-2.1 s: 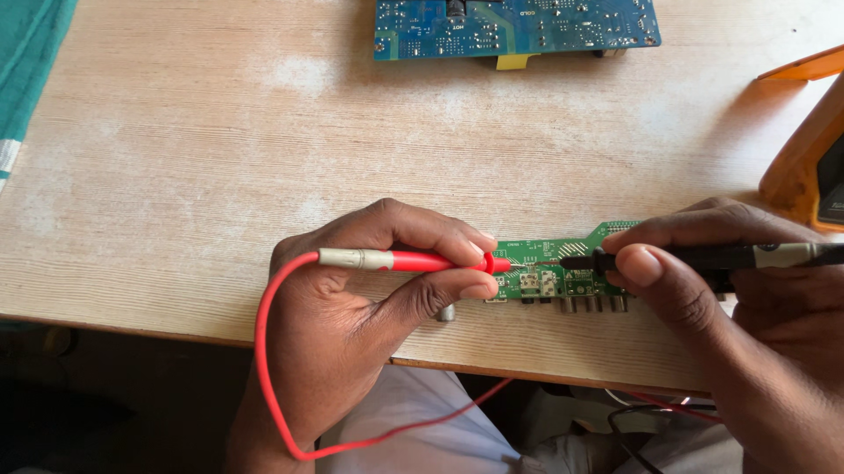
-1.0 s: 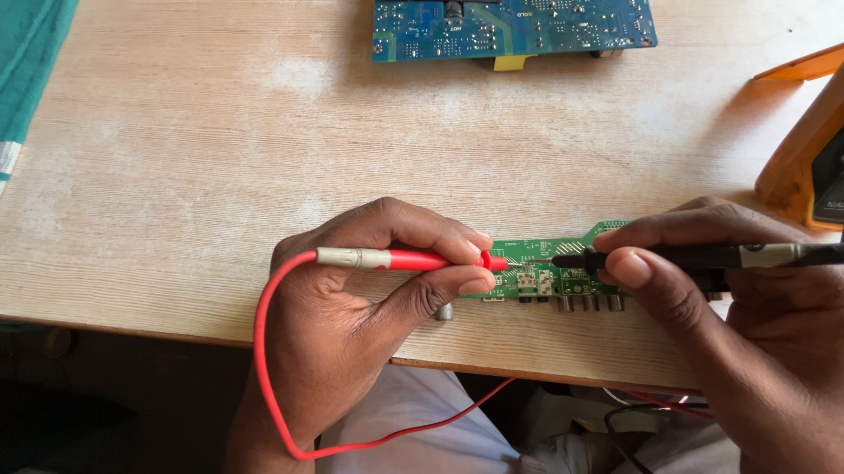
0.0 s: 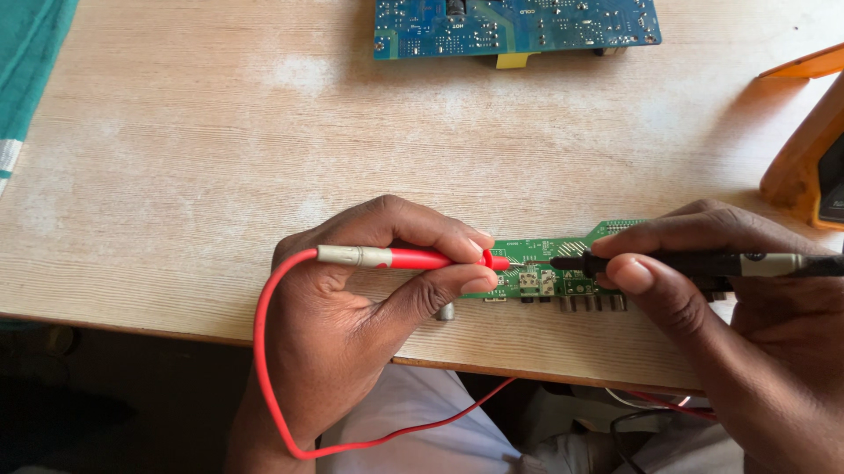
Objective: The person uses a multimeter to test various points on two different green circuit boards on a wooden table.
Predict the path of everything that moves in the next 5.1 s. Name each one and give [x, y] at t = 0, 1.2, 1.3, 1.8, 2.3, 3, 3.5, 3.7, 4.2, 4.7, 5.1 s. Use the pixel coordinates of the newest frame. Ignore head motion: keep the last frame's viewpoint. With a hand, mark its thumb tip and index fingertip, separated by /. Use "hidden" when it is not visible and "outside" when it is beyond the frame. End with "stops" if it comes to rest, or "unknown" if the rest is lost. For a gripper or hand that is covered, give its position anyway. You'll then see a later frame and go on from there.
red multimeter probe: [415, 259] [389, 248] [393, 249] [397, 254] [402, 252] [407, 256] [403, 255] [401, 255] stops
black multimeter probe: [683, 265] [694, 276] [683, 283] [670, 284] [669, 285] [672, 288] [672, 292] [672, 291] [669, 290] [670, 288] [633, 258]
long green circuit board: [597, 266] [597, 266] [597, 266] [597, 266] [597, 266] [597, 266] [597, 266] [597, 266] [597, 266] [597, 266] [615, 263]
left hand: [485, 279]/[477, 253] [456, 272]/[442, 247] [461, 275]/[449, 251] [467, 279]/[455, 260] [468, 279]/[464, 262] [477, 289]/[469, 273] [472, 285]/[461, 267] [471, 278]/[460, 261] [472, 273]/[456, 253] stops
right hand: [616, 263]/[609, 251] [620, 270]/[622, 255] [612, 280]/[614, 259] [605, 283]/[603, 269] [604, 281]/[605, 265] [608, 284]/[601, 273] [605, 288]/[600, 274] [607, 287]/[601, 273] [605, 285]/[598, 272] [611, 279]/[603, 265] [565, 311]/[586, 225]

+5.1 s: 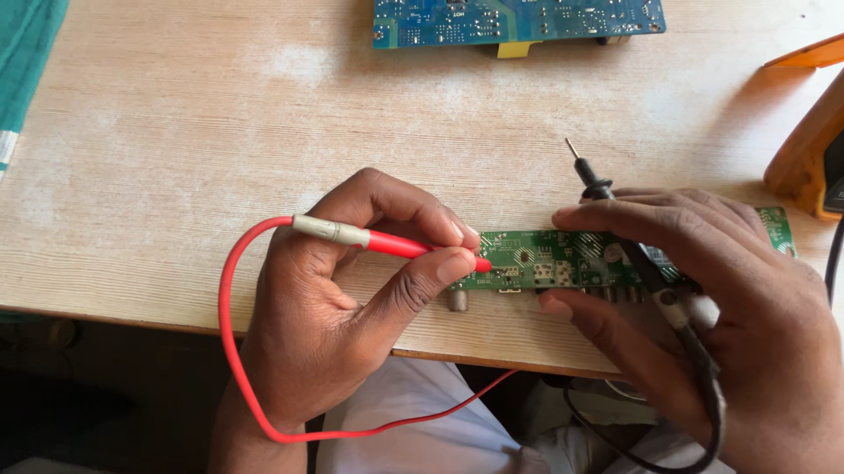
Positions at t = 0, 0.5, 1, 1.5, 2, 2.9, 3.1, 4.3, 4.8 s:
red multimeter probe: [393, 245] [389, 252] [394, 256] [387, 264] [406, 264] [429, 236] [443, 252] [474, 274] [481, 275]
black multimeter probe: [633, 253] [766, 209] outside [796, 254] [750, 245] [733, 262] [739, 273] [707, 290] [713, 290]
long green circuit board: [615, 258] [614, 248] [585, 289] [607, 287] [601, 279] [600, 249] stops
left hand: [465, 263]/[449, 246] [463, 267]/[446, 248] [472, 276]/[450, 253] [464, 290]/[455, 224] [455, 250]/[453, 215] [507, 248]/[505, 227] [512, 259]/[510, 242] [549, 294]/[545, 273] [553, 295]/[547, 271]
right hand: [563, 307]/[584, 219] [703, 209]/[709, 173] outside/[801, 218] outside/[797, 253] [721, 228]/[675, 223] [668, 284]/[669, 247] [680, 296]/[680, 256] [653, 306]/[659, 272] [656, 307]/[657, 279]

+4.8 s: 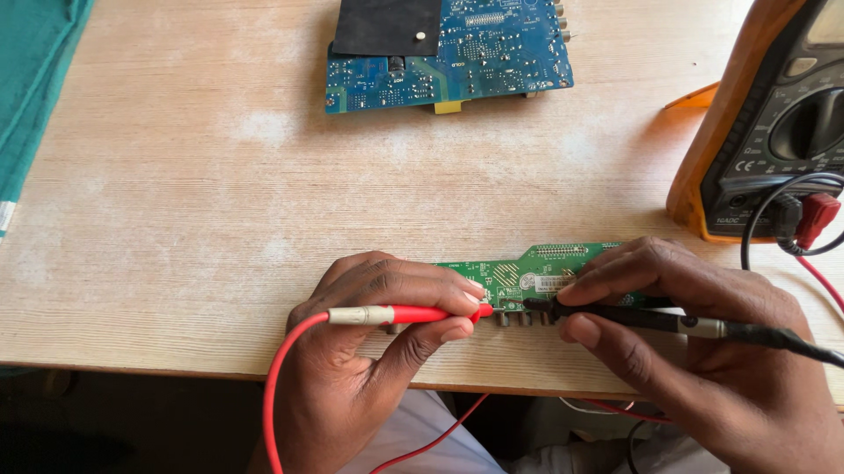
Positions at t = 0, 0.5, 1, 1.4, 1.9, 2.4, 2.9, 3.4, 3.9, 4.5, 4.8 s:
red multimeter probe: [413, 315] [416, 331] [422, 316] [418, 315] [420, 316] [429, 335] [430, 316] [438, 312] [437, 304] [420, 293] [418, 305]
black multimeter probe: [625, 316] [674, 300] [630, 303] [630, 308] [631, 311] [652, 300] [664, 300] [665, 310] [657, 312] [657, 277] [677, 311]
long green circuit board: [527, 283] [519, 273] [511, 269] [511, 269] [511, 269] [511, 269] [511, 269] [511, 269] [511, 269] [502, 289] [498, 290]
left hand: [477, 330]/[469, 308] [484, 338]/[475, 314] [481, 331]/[472, 299] [477, 324]/[467, 294] [475, 326]/[468, 294] [484, 338]/[476, 300] [485, 336]/[486, 298] [493, 328]/[495, 290] [494, 321]/[486, 280] [469, 293]/[464, 256] [475, 304]/[467, 267]
right hand: [579, 334]/[581, 308] [611, 302]/[613, 284] [586, 317]/[584, 289] [587, 319]/[583, 293] [596, 316]/[594, 296] [599, 296]/[605, 281] [609, 299]/[610, 286] [614, 305]/[619, 292] [613, 308]/[617, 302] [613, 277]/[615, 258] [622, 296]/[627, 286]

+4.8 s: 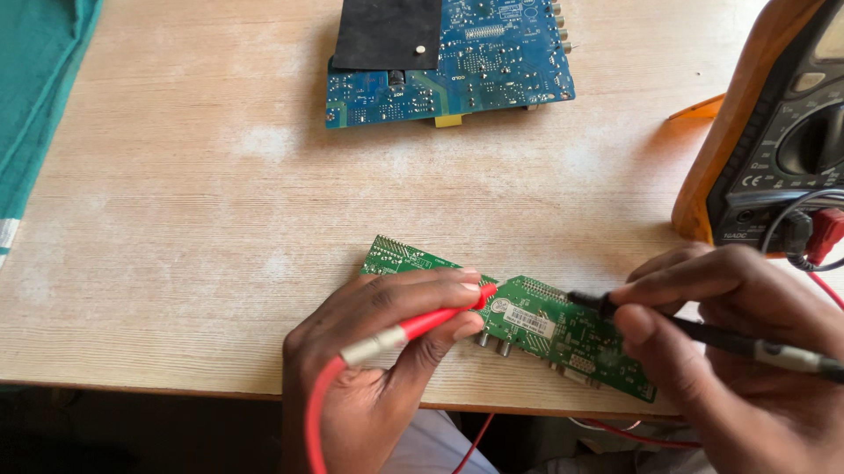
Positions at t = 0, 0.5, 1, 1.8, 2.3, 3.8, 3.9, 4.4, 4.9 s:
red multimeter probe: [422, 324] [416, 326] [419, 329] [413, 331] [425, 327] [390, 323] stops
black multimeter probe: [686, 329] [648, 331] [643, 341] [678, 309] [625, 371] [659, 337] stops
long green circuit board: [502, 308] [498, 307] [498, 307] [498, 352] [494, 353] [452, 298] stops
left hand: [480, 322]/[471, 286] [472, 319]/[461, 293] [476, 327]/[465, 298] [468, 327]/[461, 291] [480, 332]/[473, 294] [435, 313]/[432, 302] stops
right hand: [629, 312]/[635, 303] [598, 332]/[603, 313] [597, 337]/[595, 320] [632, 281]/[642, 265] [581, 392]/[595, 330] [639, 333]/[635, 320] [635, 338]/[626, 322] [631, 345]/[614, 328] [627, 342]/[617, 326]

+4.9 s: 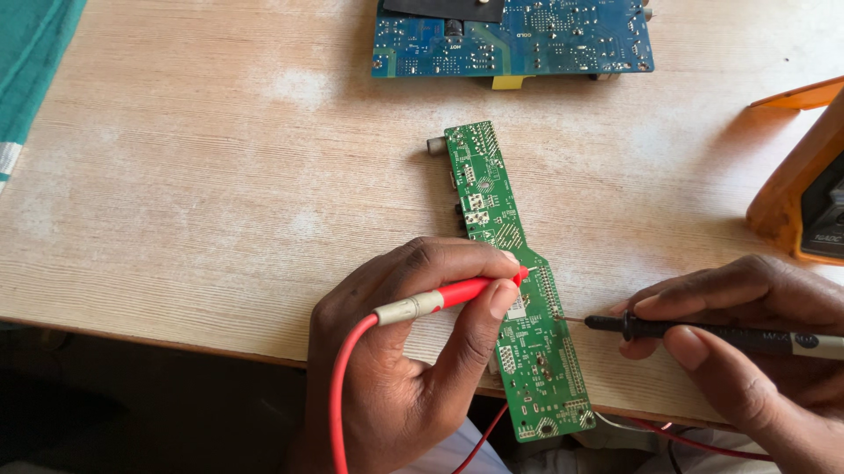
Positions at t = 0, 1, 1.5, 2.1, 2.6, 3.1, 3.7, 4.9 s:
left hand: [506, 285]/[503, 268] [516, 286]/[505, 265] [513, 282]/[504, 254] [514, 284]/[506, 264] [517, 288]/[505, 267] [513, 287]/[504, 269] [519, 296]/[513, 267] [518, 294]/[514, 271]

